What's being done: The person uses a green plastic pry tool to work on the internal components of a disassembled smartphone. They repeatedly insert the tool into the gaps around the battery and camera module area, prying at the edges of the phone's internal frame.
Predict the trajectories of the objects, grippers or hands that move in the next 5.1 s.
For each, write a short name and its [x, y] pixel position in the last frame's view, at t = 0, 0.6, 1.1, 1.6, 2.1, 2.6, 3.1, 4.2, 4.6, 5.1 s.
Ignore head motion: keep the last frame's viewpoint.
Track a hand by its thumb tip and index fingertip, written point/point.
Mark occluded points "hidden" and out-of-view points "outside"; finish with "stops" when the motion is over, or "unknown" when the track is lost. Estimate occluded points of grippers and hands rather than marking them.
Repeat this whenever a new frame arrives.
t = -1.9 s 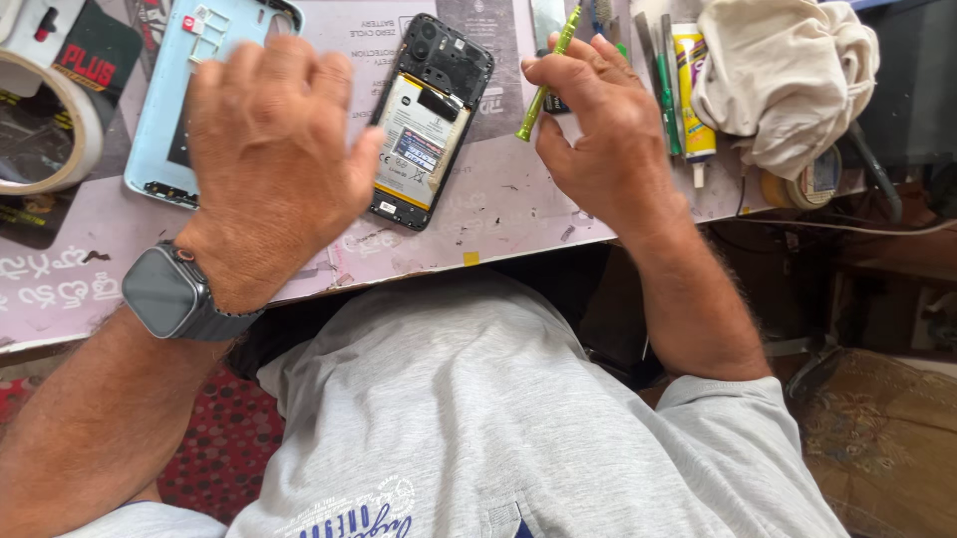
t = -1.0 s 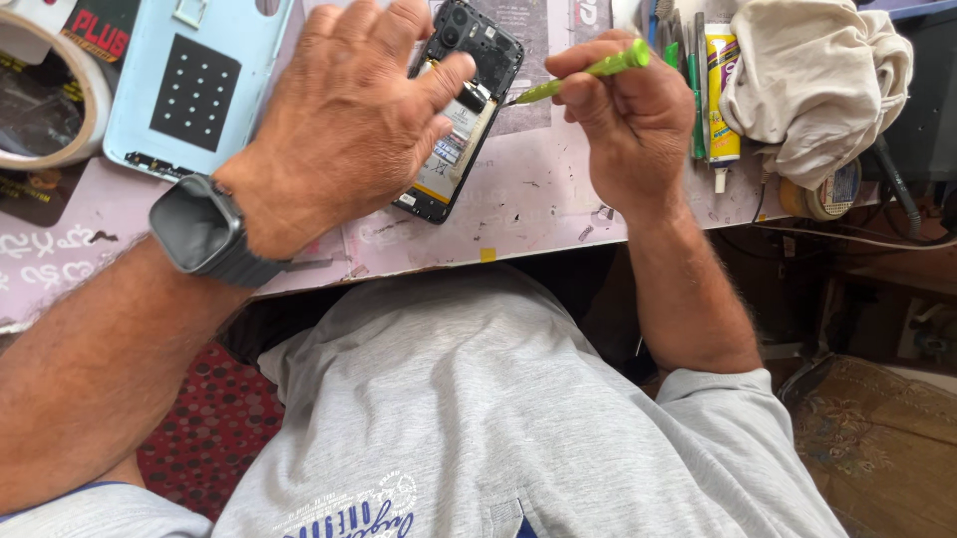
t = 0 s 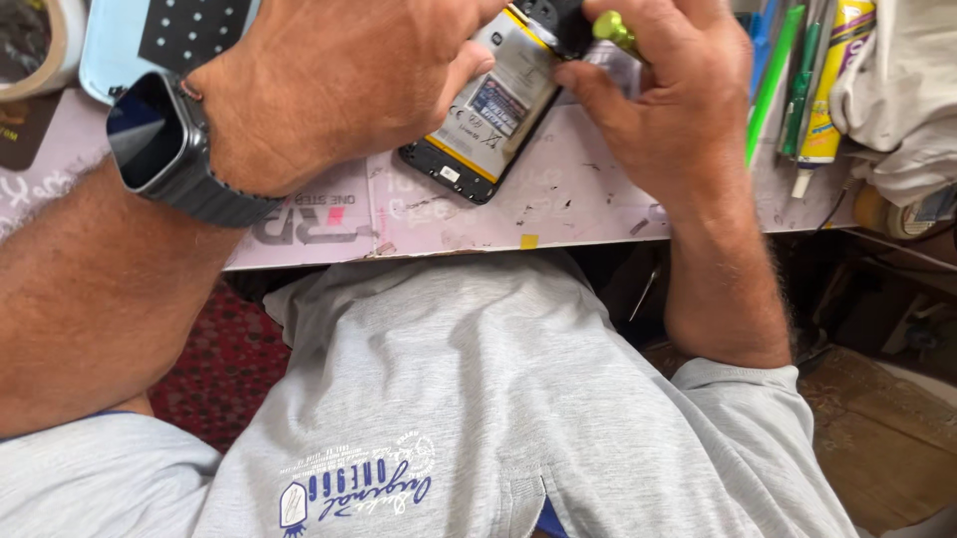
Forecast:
green screwdriver-like pry tool: [613, 30] [693, 30] outside outside outside outside outside outside [679, 2] outside
left hand: [489, 64]/[491, 9] [490, 71]/[507, 13] [478, 85]/[482, 59] [490, 93]/[489, 59] [491, 102]/[489, 63] [486, 100]/[487, 63] [489, 103]/[486, 66] [486, 98]/[478, 63] [486, 102]/[489, 60] [478, 95]/[481, 56]
right hand: [574, 66]/[605, 24] [762, 19]/[715, 8] outside outside outside [631, 20]/outside outside outside outside outside

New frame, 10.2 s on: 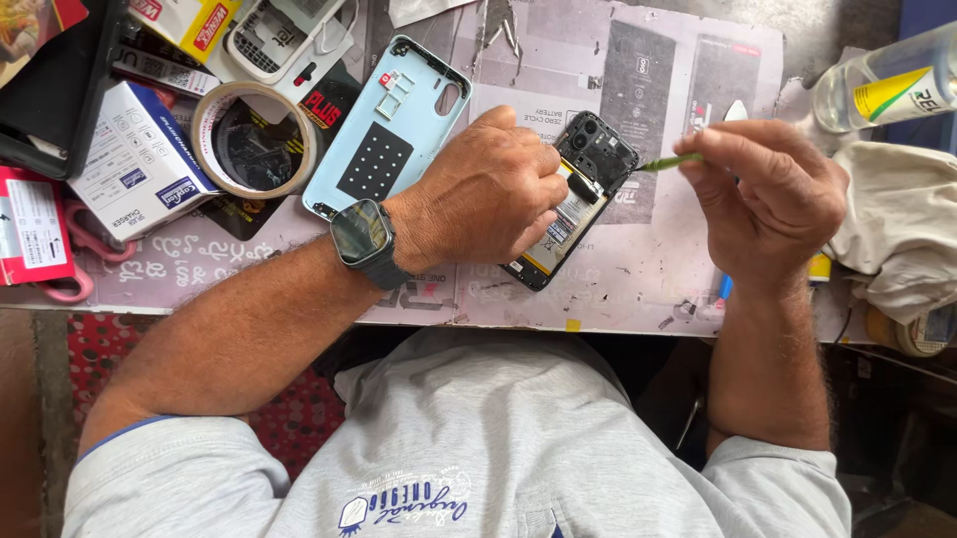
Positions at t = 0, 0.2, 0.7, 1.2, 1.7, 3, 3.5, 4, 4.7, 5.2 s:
green screwdriver-like pry tool: [680, 158] [677, 164] [678, 157] [685, 153] [687, 148] [691, 147] [706, 139] [668, 172] [631, 172] [628, 179]
left hand: [552, 217]/[537, 207] [545, 224]/[536, 203] [544, 220]/[549, 192] [547, 219]/[546, 194] [548, 217]/[556, 191] [544, 216]/[548, 188] [553, 208]/[558, 182] [534, 240]/[547, 206] [535, 244]/[532, 225] [538, 242]/[539, 221]
right hand: [676, 165]/[700, 138] [671, 168]/[694, 139] [673, 162]/[695, 138] [671, 163]/[693, 133] [676, 160]/[696, 125] [676, 154]/[715, 112] [697, 144]/[736, 101] [634, 169]/[641, 158] [631, 178]/[639, 160] [625, 169]/[648, 150]

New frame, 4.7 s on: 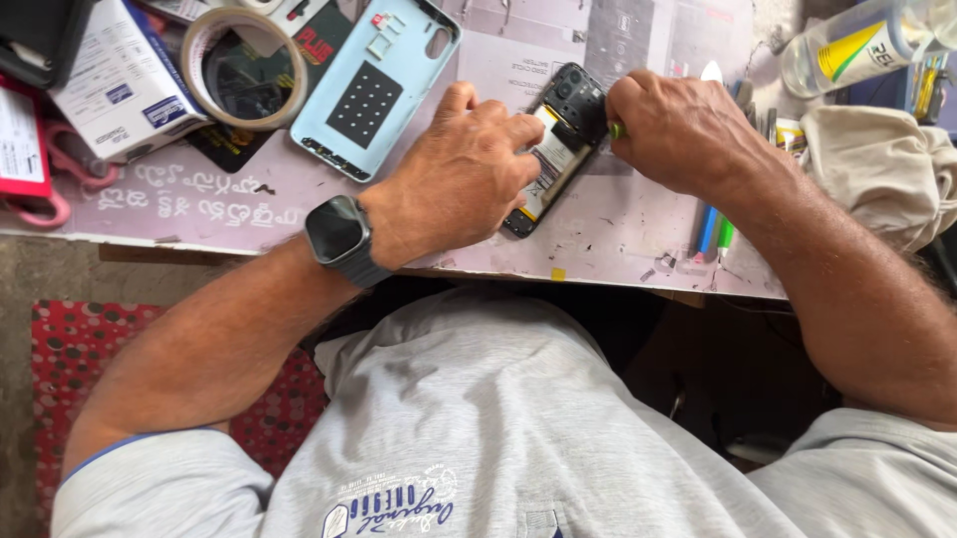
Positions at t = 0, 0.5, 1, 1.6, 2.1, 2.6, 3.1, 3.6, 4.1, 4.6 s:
green screwdriver-like pry tool: [615, 130] [611, 139] [535, 113] [424, 74] [465, 4] [663, 116] [631, 122] [634, 118] [611, 129] [595, 134]
opened black smartphone with exposed battery: [550, 149] [553, 150] [557, 149] [528, 148] [542, 146] [548, 172] [546, 173] [544, 174] [544, 177] [536, 178]
left hand: [522, 191]/[519, 173] [525, 193]/[525, 174] [520, 196]/[523, 172] [518, 237]/[500, 239] [509, 232]/[498, 225] [524, 218]/[534, 176] [524, 222]/[529, 181] [523, 222]/[528, 182] [521, 224]/[532, 183] [512, 226]/[526, 183]
right hand: [615, 135]/[623, 118] [609, 129]/[631, 110] [608, 122]/[622, 97] [433, 61]/[442, 64] [470, 26]/[458, 21] [655, 119]/[708, 55] [626, 127]/[669, 104] [631, 120]/[677, 98] [603, 139]/[641, 113] [589, 133]/[618, 105]

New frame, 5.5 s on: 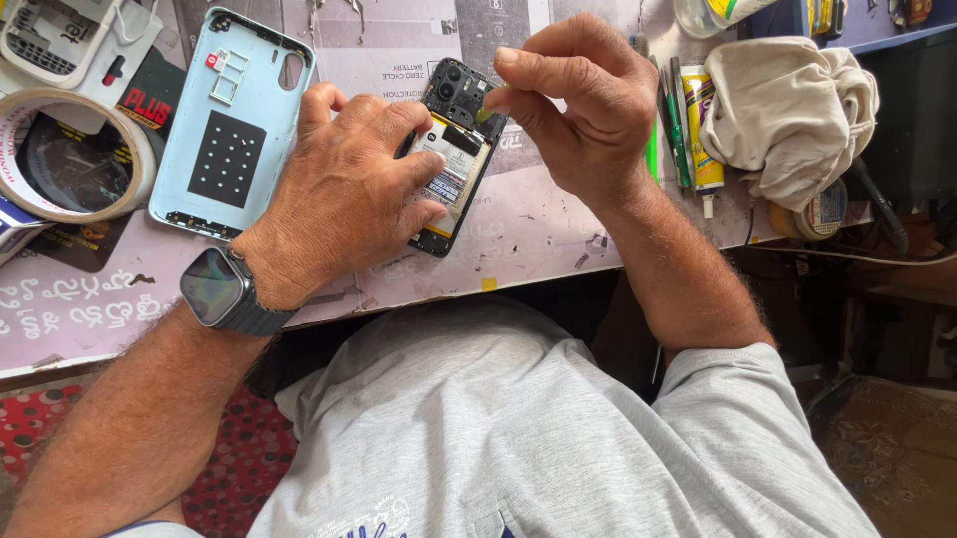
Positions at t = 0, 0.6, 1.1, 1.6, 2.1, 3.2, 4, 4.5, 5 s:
right hand: [484, 101]/[501, 66] [487, 82]/[492, 51] [479, 99]/[495, 63] [481, 86]/[492, 52] [482, 92]/[490, 58] [478, 106]/[485, 63] [484, 109]/[488, 69] stops

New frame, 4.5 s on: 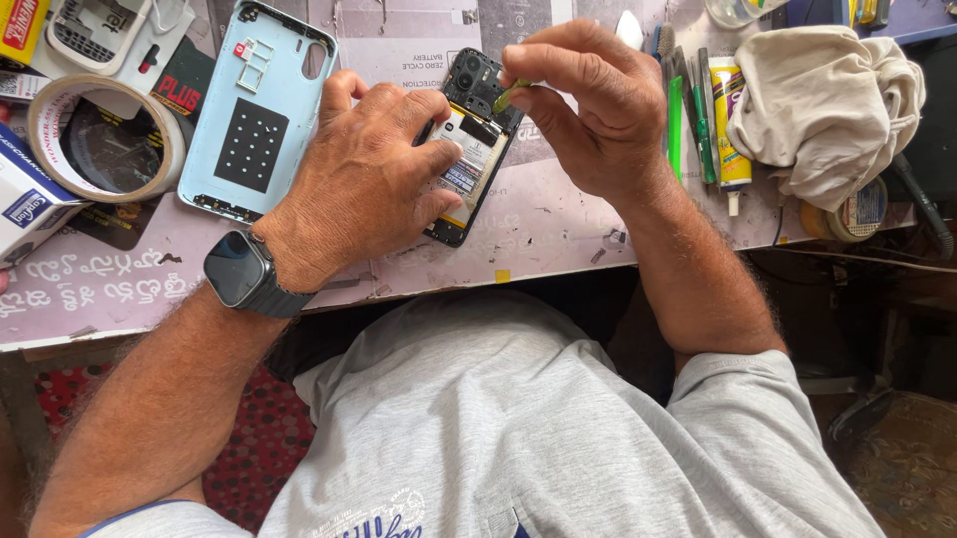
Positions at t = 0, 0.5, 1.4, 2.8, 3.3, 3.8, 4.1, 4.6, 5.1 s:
green screwdriver-like pry tool: [514, 90] [514, 86] [515, 85] [517, 79] [533, 63] [587, 48] [589, 51] [556, 85] [553, 86]
opened black smartphone with exposed battery: [464, 148] [463, 148] [463, 149] [458, 156] [454, 163] [444, 165] [444, 165] [455, 152] [458, 153]
left hand: [454, 206]/[455, 160] [453, 206]/[454, 160] [456, 156]/[442, 139] [434, 129]/[445, 122] [484, 120]/[479, 81] [231, 146]/[226, 141] [214, 172]/[229, 166] [469, 201]/[463, 145] [468, 202]/[461, 151]
right hand: [505, 94]/[508, 59] [506, 97]/[506, 58] [503, 96]/[507, 54] [511, 88]/[515, 40] [534, 67]/[553, 46] [584, 40]/outside [589, 36]/outside [548, 88]/[592, 51] [541, 92]/[583, 56]

